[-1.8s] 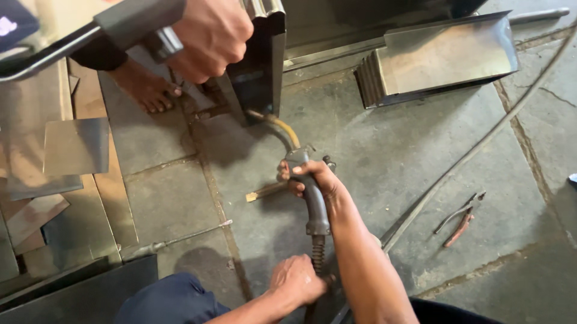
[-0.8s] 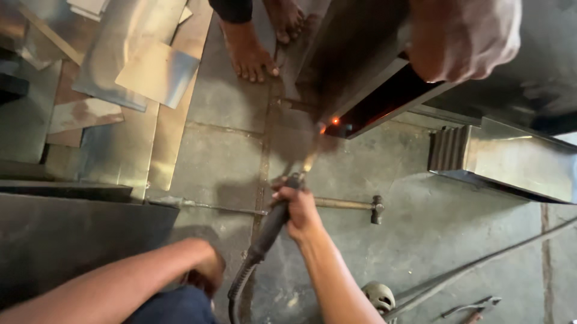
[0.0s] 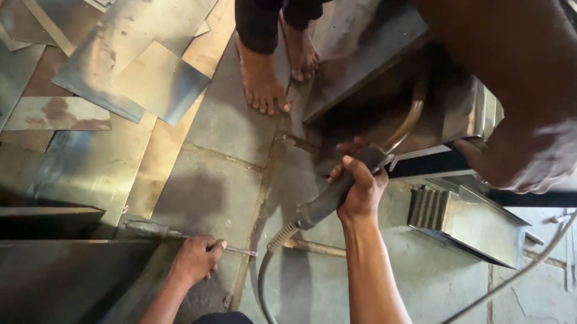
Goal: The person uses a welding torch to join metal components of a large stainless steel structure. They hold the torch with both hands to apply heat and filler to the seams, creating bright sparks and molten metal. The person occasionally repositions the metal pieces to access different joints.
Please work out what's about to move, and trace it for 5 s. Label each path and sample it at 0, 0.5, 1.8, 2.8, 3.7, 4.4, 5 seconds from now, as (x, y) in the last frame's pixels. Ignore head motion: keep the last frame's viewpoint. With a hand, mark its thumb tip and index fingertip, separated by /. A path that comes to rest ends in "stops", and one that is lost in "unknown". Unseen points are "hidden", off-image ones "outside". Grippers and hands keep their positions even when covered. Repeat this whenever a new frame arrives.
welding torch with curved brass neck: (356, 173) (348, 166) (357, 164) (356, 161) (352, 162) (328, 198) (295, 233)
right hand: (349, 162)/(359, 142) (337, 152)/(350, 133) (346, 149)/(354, 134) (354, 133)/(352, 135) (355, 132)/(355, 137) (321, 186)/(325, 170) (290, 214)/(288, 209)

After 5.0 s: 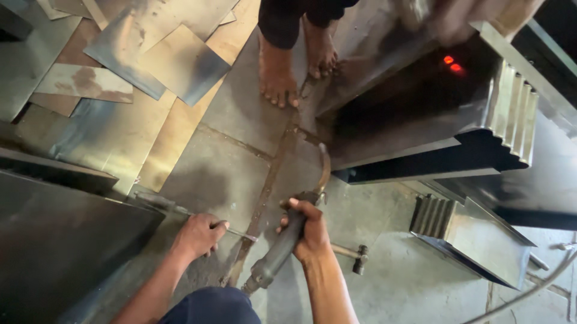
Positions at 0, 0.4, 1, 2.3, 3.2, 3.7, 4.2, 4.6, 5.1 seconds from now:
welding torch with curved brass neck: (298, 221) (302, 245) (304, 260) (405, 270) (419, 284) (406, 280) (393, 275) (416, 268) (478, 262)
left hand: (227, 223)/(223, 232) (225, 224)/(218, 238) (226, 225)/(218, 239) (418, 280)/(387, 270) (442, 282)/(412, 287) (396, 272)/(368, 260) (362, 217)/(341, 206) (361, 180)/(332, 146) (345, 157)/(325, 147)
right hand: (295, 201)/(293, 197) (301, 230)/(299, 223) (301, 252)/(298, 239) (382, 258)/(389, 242) (388, 255)/(392, 249) (395, 261)/(404, 250) (399, 265)/(406, 254) (425, 259)/(425, 246) (495, 251)/(486, 236)

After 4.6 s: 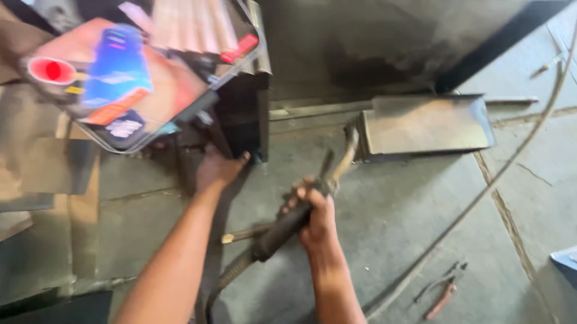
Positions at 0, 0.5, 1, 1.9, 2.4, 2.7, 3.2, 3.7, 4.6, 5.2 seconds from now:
welding torch with curved brass neck: (307, 206) (366, 162) (347, 200) (337, 227) (329, 223) (316, 205) (344, 149) (330, 165) (308, 164) (312, 163)
left hand: (246, 156)/(205, 145) (228, 145)/(207, 149) (255, 164)/(235, 171) (272, 142)/(207, 145) (269, 143)/(202, 142) (275, 147)/(212, 142) (274, 144)/(243, 135) (272, 147)/(227, 140) (270, 146)/(209, 152) (272, 146)/(210, 157)
right hand: (305, 194)/(309, 180) (367, 143)/(361, 132) (348, 183)/(342, 176) (341, 206)/(334, 199) (330, 204)/(324, 200) (316, 187)/(309, 187) (321, 137)/(322, 142) (320, 170)/(321, 166) (297, 156)/(300, 148) (298, 153)/(302, 147)

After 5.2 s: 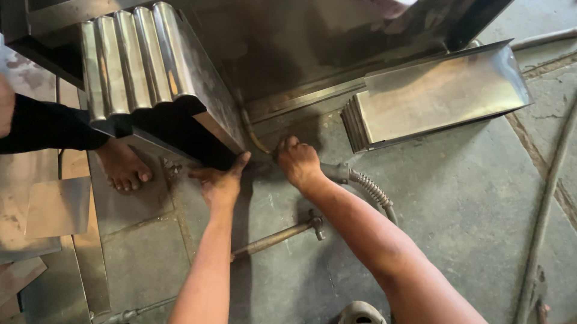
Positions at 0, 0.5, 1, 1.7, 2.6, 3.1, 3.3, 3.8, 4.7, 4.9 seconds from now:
welding torch with curved brass neck: (302, 163) (301, 166) (303, 161) (301, 162) (337, 191) (346, 204) (347, 182) (317, 169) (306, 143) (304, 141)
left hand: (248, 156)/(186, 177) (248, 156)/(186, 176) (247, 153)/(184, 175) (248, 155)/(186, 174) (249, 157)/(187, 167) (241, 158)/(195, 159) (237, 159)/(199, 159) (181, 149)/(155, 140) (172, 138)/(160, 143) (173, 137)/(156, 140)
right hand: (284, 154)/(288, 147) (288, 157)/(289, 149) (290, 153)/(291, 145) (289, 156)/(290, 147) (310, 183)/(323, 175) (330, 200)/(339, 185) (334, 179)/(341, 166) (302, 163)/(310, 145) (288, 145)/(296, 119) (285, 147)/(294, 120)

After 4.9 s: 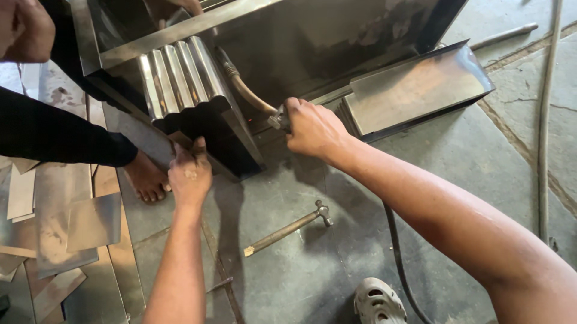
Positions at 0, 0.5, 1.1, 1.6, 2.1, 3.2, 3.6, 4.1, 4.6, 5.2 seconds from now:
welding torch with curved brass neck: (305, 130) (295, 124) (294, 120) (293, 121) (293, 121) (308, 149) (306, 148) (302, 145) (302, 147) (303, 150)
right hand: (290, 136)/(295, 114) (288, 128)/(287, 111) (282, 121)/(287, 111) (282, 121)/(287, 112) (281, 122)/(286, 112) (299, 151)/(302, 137) (295, 151)/(297, 138) (293, 148)/(294, 136) (291, 152)/(295, 136) (291, 147)/(294, 135)

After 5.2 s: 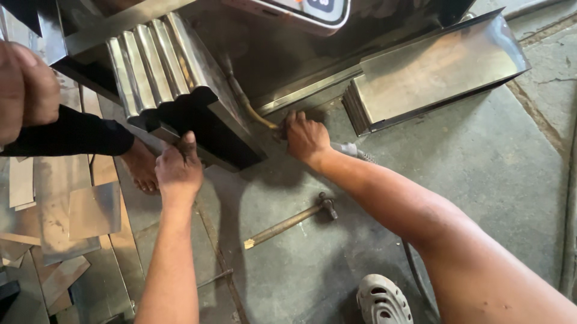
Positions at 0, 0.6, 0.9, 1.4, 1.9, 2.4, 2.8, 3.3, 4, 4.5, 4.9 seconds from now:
welding torch with curved brass neck: (305, 138) (305, 138) (306, 140) (309, 141) (307, 142) (308, 146) (307, 141) (308, 141) (307, 141) (311, 148) (351, 198)
left hand: (190, 133)/(178, 137) (190, 133)/(176, 133) (190, 132)/(177, 132) (191, 134)/(180, 140) (188, 136)/(178, 143) (192, 135)/(181, 148) (192, 135)/(180, 144) (190, 135)/(178, 137) (193, 133)/(181, 142) (193, 136)/(180, 145) (193, 134)/(174, 141)
right hand: (292, 135)/(296, 122) (280, 136)/(294, 123) (279, 137)/(294, 120) (290, 134)/(297, 124) (284, 137)/(293, 121) (288, 142)/(295, 124) (284, 141)/(293, 124) (283, 139)/(293, 126) (283, 141)/(295, 125) (286, 149)/(297, 121) (324, 195)/(331, 185)

